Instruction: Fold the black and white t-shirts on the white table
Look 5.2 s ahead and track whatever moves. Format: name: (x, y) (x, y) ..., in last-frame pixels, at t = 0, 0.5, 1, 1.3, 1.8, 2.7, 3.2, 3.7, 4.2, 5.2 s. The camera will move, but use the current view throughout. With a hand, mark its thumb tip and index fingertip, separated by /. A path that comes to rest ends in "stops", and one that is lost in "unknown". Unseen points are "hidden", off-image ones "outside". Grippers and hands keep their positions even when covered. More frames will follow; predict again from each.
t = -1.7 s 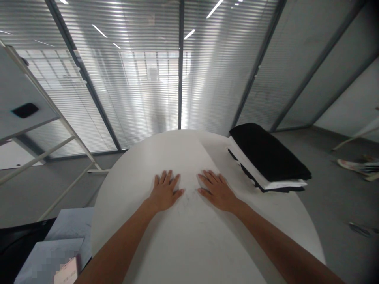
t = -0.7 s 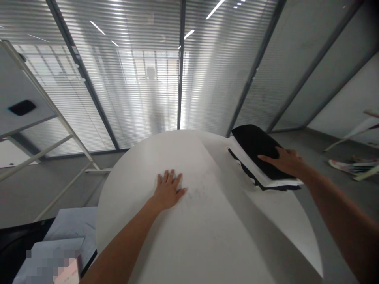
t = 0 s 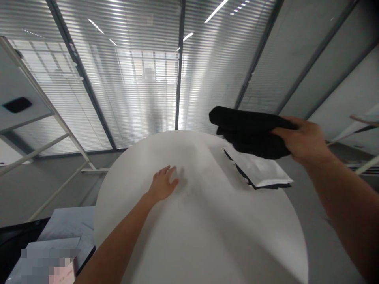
plain black t-shirt: (253, 132) (130, 171) (132, 194) (133, 189) (136, 183) (140, 171) (141, 177) (140, 171) (143, 166) (161, 203)
left hand: (177, 178)/(175, 167) (103, 174)/(107, 166) (122, 205)/(123, 190) (137, 206)/(138, 191) (135, 214)/(139, 209) (140, 190)/(144, 184) (141, 190)/(144, 184) (141, 189)/(144, 183) (141, 188)/(144, 183) (162, 176)/(160, 175)
right hand: (270, 129)/(271, 121) (161, 161)/(157, 163) (155, 198)/(147, 176) (155, 170)/(160, 170) (164, 139)/(164, 142) (173, 137)/(175, 133) (173, 163)/(169, 163) (168, 149)/(165, 150) (180, 131)/(179, 131) unknown

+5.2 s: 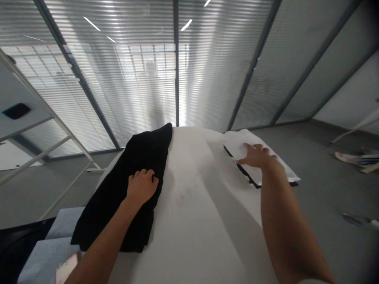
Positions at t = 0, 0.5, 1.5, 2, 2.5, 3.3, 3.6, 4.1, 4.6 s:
large white t-shirt: (259, 158) (249, 154) (207, 140) (174, 160) (124, 184) (126, 191) (131, 187) (130, 186) (129, 184)
left hand: (154, 178)/(153, 176) (162, 181)/(164, 174) (157, 167)/(147, 154) (139, 160)/(130, 151) (84, 193)/(68, 183) (137, 160)/(138, 157) (141, 169)/(142, 163) (145, 172)/(147, 164) (143, 170)/(144, 159)

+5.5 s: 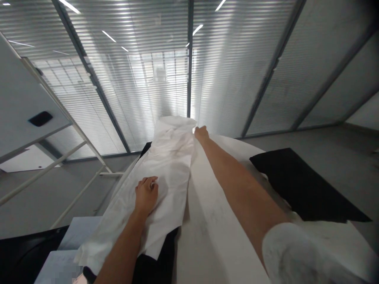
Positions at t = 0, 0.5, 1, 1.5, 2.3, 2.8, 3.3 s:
large white t-shirt: (151, 185) (150, 202) stops
plain black t-shirt: (303, 186) (303, 186) (303, 186) (302, 184) (294, 173) (203, 184) (146, 217)
left hand: (154, 183)/(158, 178) (156, 184)/(160, 178) (157, 185)/(160, 179) (157, 184)/(160, 179) (174, 185)/(166, 165) (164, 187)/(157, 169) (121, 233)/(117, 210)

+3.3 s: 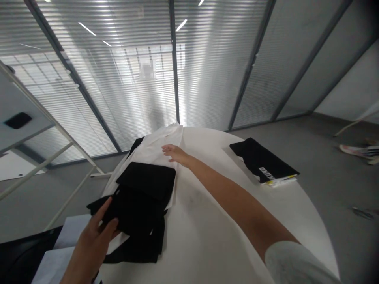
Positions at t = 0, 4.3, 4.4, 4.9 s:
plain black t-shirt: (137, 199) (171, 137) stops
black t-shirt with yellow and white print: (264, 160) (264, 151) (270, 148) (196, 173)
left hand: (115, 213)/(110, 197) (141, 190)/(144, 185) (142, 190)/(145, 185) (113, 174)/(109, 160)
right hand: (164, 154)/(160, 148) (264, 142)/(258, 135) (272, 136)/(266, 127) (201, 146)/(189, 132)

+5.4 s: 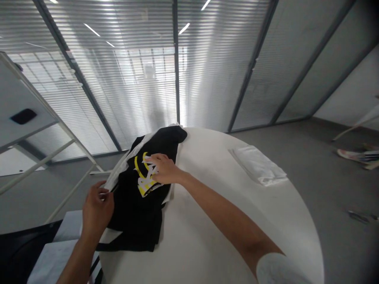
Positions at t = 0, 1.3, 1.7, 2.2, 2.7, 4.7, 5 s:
black t-shirt with yellow and white print: (141, 181) (147, 177) (148, 173) (148, 175) (148, 175) (151, 170) (151, 170)
right hand: (154, 177)/(146, 161) (168, 156)/(168, 155) (170, 165)/(170, 146) (171, 158)/(166, 156) (174, 151)/(174, 144) (238, 155)/(248, 152) (236, 160)/(241, 154)

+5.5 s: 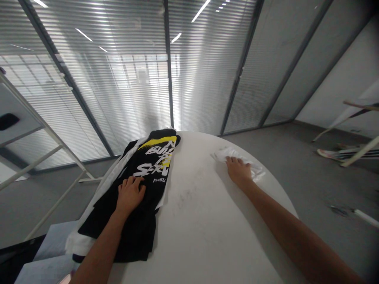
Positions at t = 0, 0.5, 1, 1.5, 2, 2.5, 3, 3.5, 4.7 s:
small white t-shirt: (242, 163) (216, 155) (128, 178) (138, 186) (148, 180) (144, 181) (135, 195) (139, 186) (142, 181)
left hand: (142, 185)/(143, 179) (141, 185)/(143, 180) (102, 183)/(111, 178) (118, 187)/(119, 181) (144, 200)/(147, 198) (123, 187)/(123, 187) (120, 200)/(121, 201) (135, 197)/(137, 190) (133, 198)/(136, 190)
right hand: (229, 163)/(228, 158) (220, 148)/(220, 145) (141, 183)/(140, 178) (134, 168)/(134, 169) (158, 155)/(156, 154) (155, 170)/(151, 166) (152, 179)/(145, 168) (159, 156)/(158, 157) (171, 155)/(172, 143)

